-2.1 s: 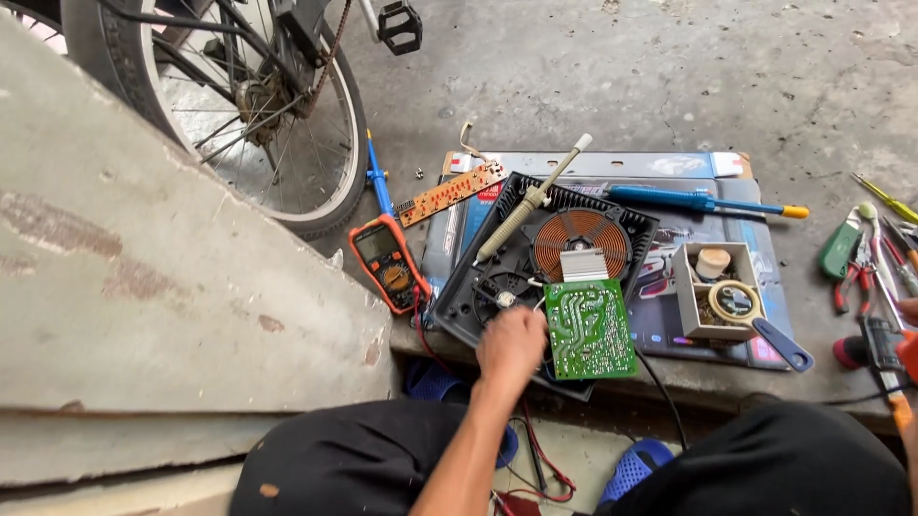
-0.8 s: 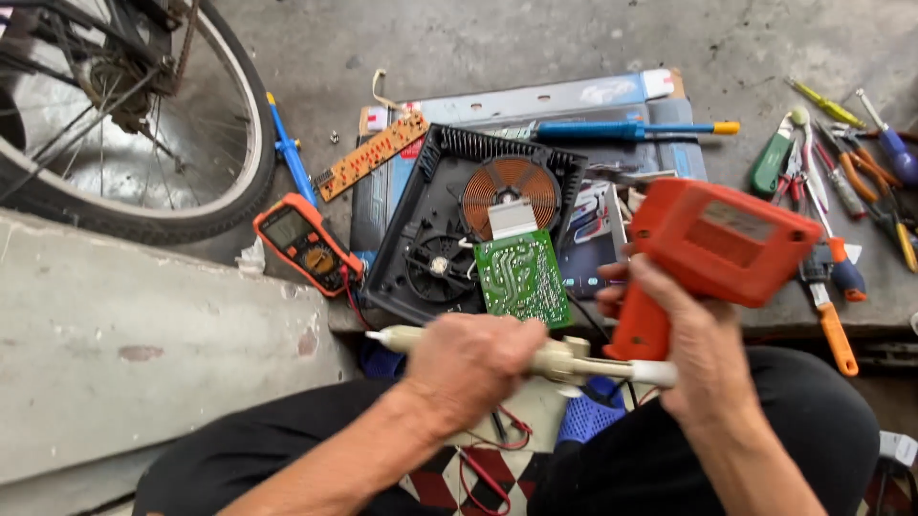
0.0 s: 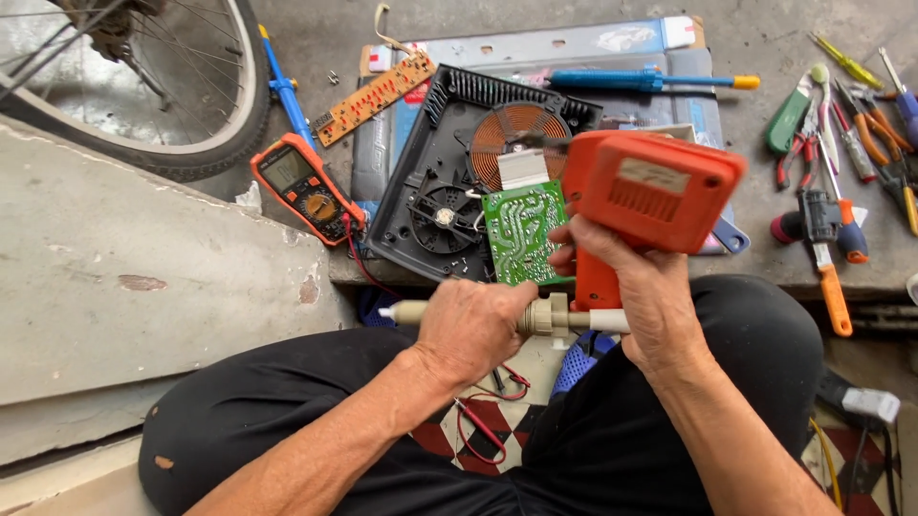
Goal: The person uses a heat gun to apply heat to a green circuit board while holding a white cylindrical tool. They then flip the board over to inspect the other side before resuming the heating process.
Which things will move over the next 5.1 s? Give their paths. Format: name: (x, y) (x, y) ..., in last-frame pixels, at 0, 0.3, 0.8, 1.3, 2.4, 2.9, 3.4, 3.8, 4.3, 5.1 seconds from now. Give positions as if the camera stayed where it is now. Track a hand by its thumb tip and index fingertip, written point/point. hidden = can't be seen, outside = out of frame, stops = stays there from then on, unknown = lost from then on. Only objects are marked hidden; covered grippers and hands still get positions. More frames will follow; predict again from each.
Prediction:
beige desoldering pump with white cap: (516, 315) (444, 225) (386, 222) (373, 236) (392, 246) (391, 248) (389, 249) (384, 252) (382, 253) (386, 265)
orange soldering gun: (638, 204) (837, 178) (650, 332) (626, 326) (611, 323) stops
left hand: (507, 316)/(510, 314) (477, 262)/(430, 255) (425, 213)/(413, 200) (399, 221)/(404, 207) (431, 219)/(430, 225) (428, 220)/(428, 226) (426, 222)/(425, 229) (419, 223)/(418, 229) (413, 224)/(416, 232) (418, 232)/(420, 242)
right hand: (576, 222)/(575, 207) (777, 168)/(802, 149) (602, 339)/(606, 334) (581, 331)/(584, 329) (569, 332)/(575, 328) stops

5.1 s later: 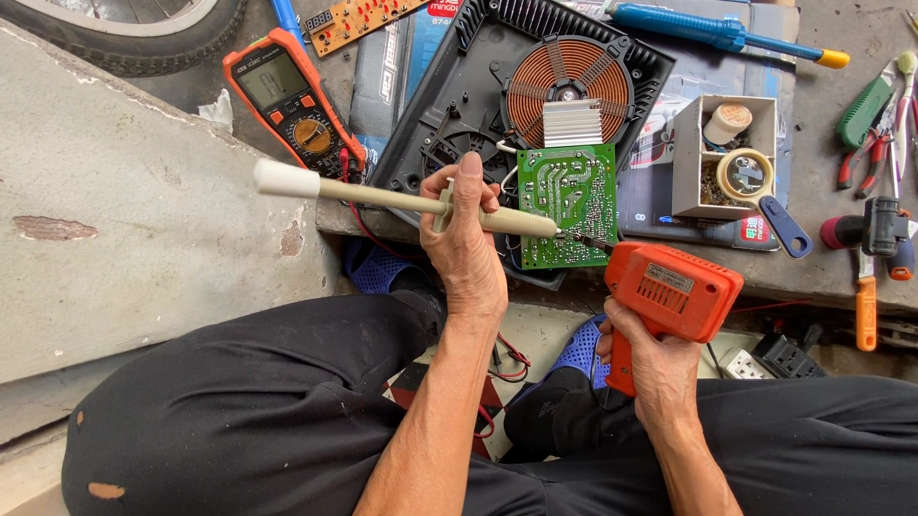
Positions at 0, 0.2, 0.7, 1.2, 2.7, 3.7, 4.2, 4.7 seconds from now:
beige desoldering pump with white cap: (416, 204) (416, 224) (417, 229) (656, 311) (654, 413) (601, 393) (622, 338) (435, 202)
orange soldering gun: (666, 301) (666, 300) (664, 304) (836, 343) outside (779, 312) outside (719, 342)
left hand: (467, 167)/(463, 180) (469, 180)/(463, 195) (477, 182)/(471, 205) (628, 352)/(634, 293) (650, 448)/(664, 397) (648, 412)/(658, 375) (642, 361)/(594, 332) (511, 186)/(495, 180)
right hand: (613, 302)/(618, 296) (613, 302)/(619, 301) (610, 308)/(618, 308) (748, 332)/(755, 321) (860, 305)/(837, 297) (661, 332)/(699, 291) (856, 319)/(859, 274) (664, 343)/(657, 332)

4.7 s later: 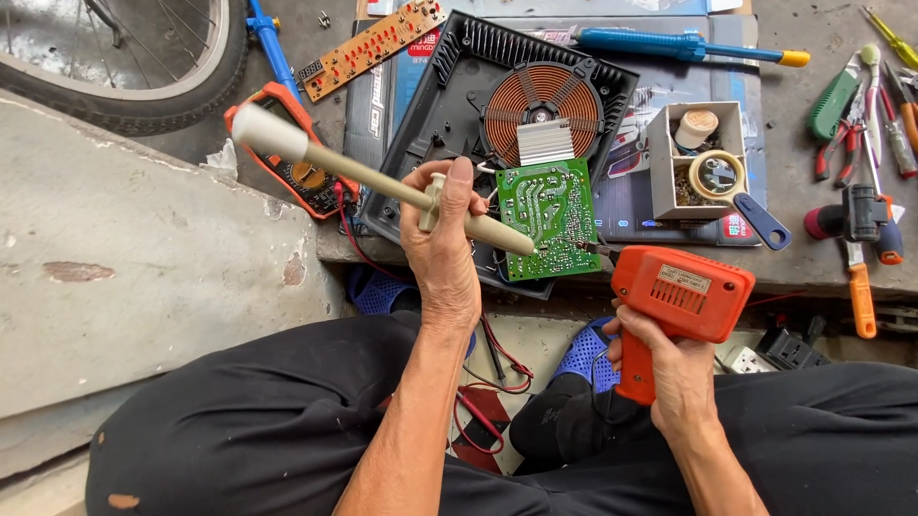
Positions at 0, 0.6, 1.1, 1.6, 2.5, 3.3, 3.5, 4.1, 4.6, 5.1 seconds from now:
beige desoldering pump with white cap: (402, 192) (395, 207) (396, 210) (400, 210) (396, 210) (394, 212) (393, 211) (394, 213) (395, 229) (387, 224)
orange soldering gun: (673, 302) (646, 296) (644, 296) (643, 296) (643, 294) (644, 294) (644, 294) (642, 292) stops
left hand: (461, 173)/(452, 172) (440, 179)/(461, 215) (444, 183)/(453, 199) (447, 186)/(451, 197) (441, 184)/(440, 194) (434, 184)/(454, 215) (431, 183)/(454, 217) (434, 183)/(446, 205) (437, 193)/(437, 205) (421, 184)/(423, 200)
right hand: (625, 308)/(621, 301) (603, 304)/(603, 297) (601, 305)/(602, 300) (599, 305)/(602, 302) (599, 303)/(597, 300) (599, 302)/(598, 300) (599, 302)/(599, 299) (597, 302)/(596, 301) stops

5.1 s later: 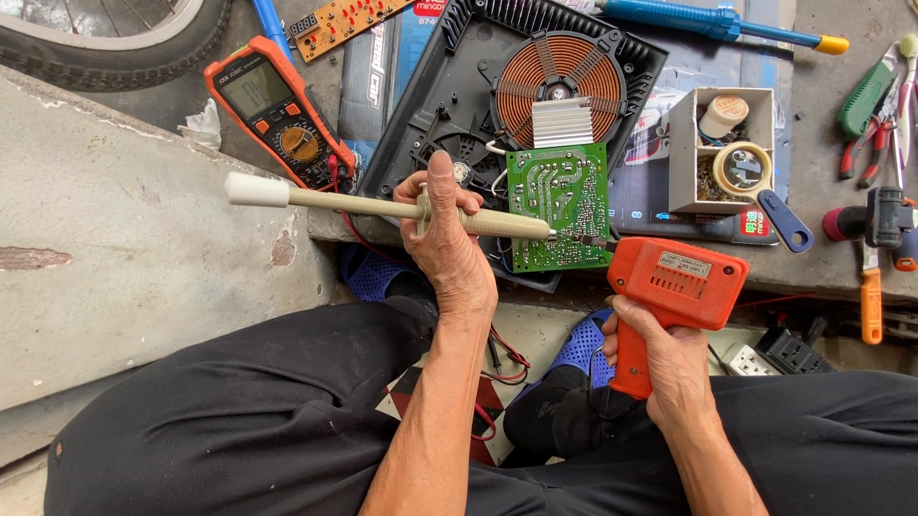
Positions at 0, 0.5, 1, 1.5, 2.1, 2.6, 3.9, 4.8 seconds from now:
beige desoldering pump with white cap: (396, 209) (374, 206) (699, 467) (671, 465) (662, 453) (653, 441) (444, 271) (449, 275)
orange soldering gun: (667, 292) (721, 309) outside outside (885, 328) outside (745, 357) (721, 354)
left hand: (438, 165)/(437, 183) (439, 164)/(432, 180) (657, 485)/(692, 434) (652, 477)/(665, 440) (689, 451)/(719, 427) (676, 472)/(631, 433) (495, 236)/(501, 237) (498, 239)/(508, 245)
right hand: (616, 300)/(613, 297) (660, 311)/(652, 304) (894, 354)/(855, 342) (835, 352)/(824, 348) (792, 333)/(777, 343) outside/(897, 323) (684, 358)/(684, 345) (664, 357)/(660, 356)

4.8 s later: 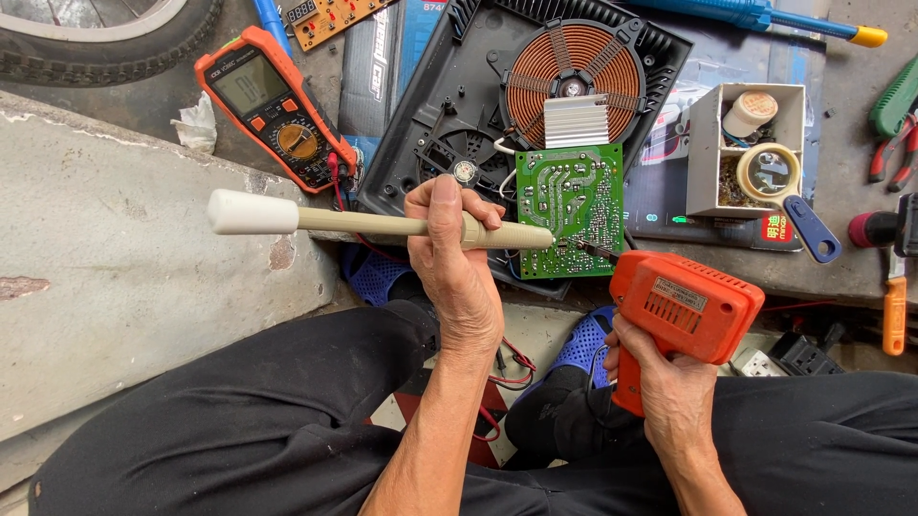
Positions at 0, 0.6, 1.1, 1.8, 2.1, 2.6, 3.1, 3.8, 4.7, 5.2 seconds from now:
beige desoldering pump with white cap: (399, 226) (396, 225) (398, 224) (391, 222) (390, 224) (388, 230) (389, 242) (392, 302) (541, 352) (674, 404)
orange soldering gun: (677, 314) (676, 315) (678, 314) (684, 290) (687, 285) (686, 280) (681, 278) (672, 275) (892, 335) outside
left hand: (445, 190)/(459, 198) (444, 190)/(458, 199) (443, 189)/(459, 200) (440, 187)/(461, 206) (431, 189)/(444, 195) (425, 193)/(441, 201) (418, 203)/(432, 208) (439, 243)/(423, 256) (592, 354)/(552, 333) (661, 435)/(698, 371)
right hand: (622, 317)/(620, 317) (622, 317)/(618, 318) (624, 317)/(622, 316) (631, 307)/(633, 306) (634, 304)/(636, 295) (635, 301)/(638, 290) (631, 299)/(634, 286) (619, 296)/(619, 295) (796, 330)/(791, 314) unknown

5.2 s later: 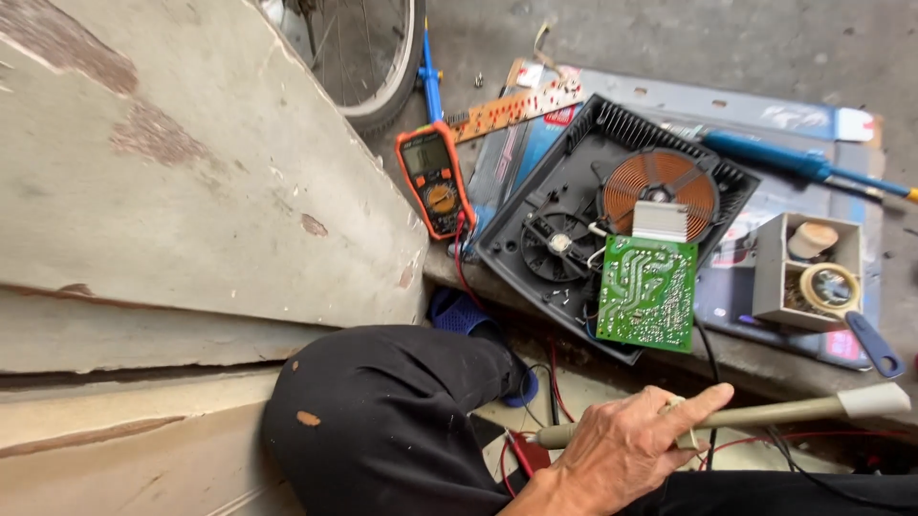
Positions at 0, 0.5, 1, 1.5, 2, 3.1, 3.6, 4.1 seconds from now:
beige desoldering pump with white cap: (710, 419) (747, 358) (715, 317) (763, 326) (671, 31) hidden (524, 161) (539, 166)
orange soldering gun: outside outside outside outside outside (902, 263) outside (850, 280)
left hand: (698, 454)/(729, 383) (801, 409)/(792, 349) (786, 367)/(797, 310) (834, 364)/(839, 325) (699, 77)/(706, 20) unknown

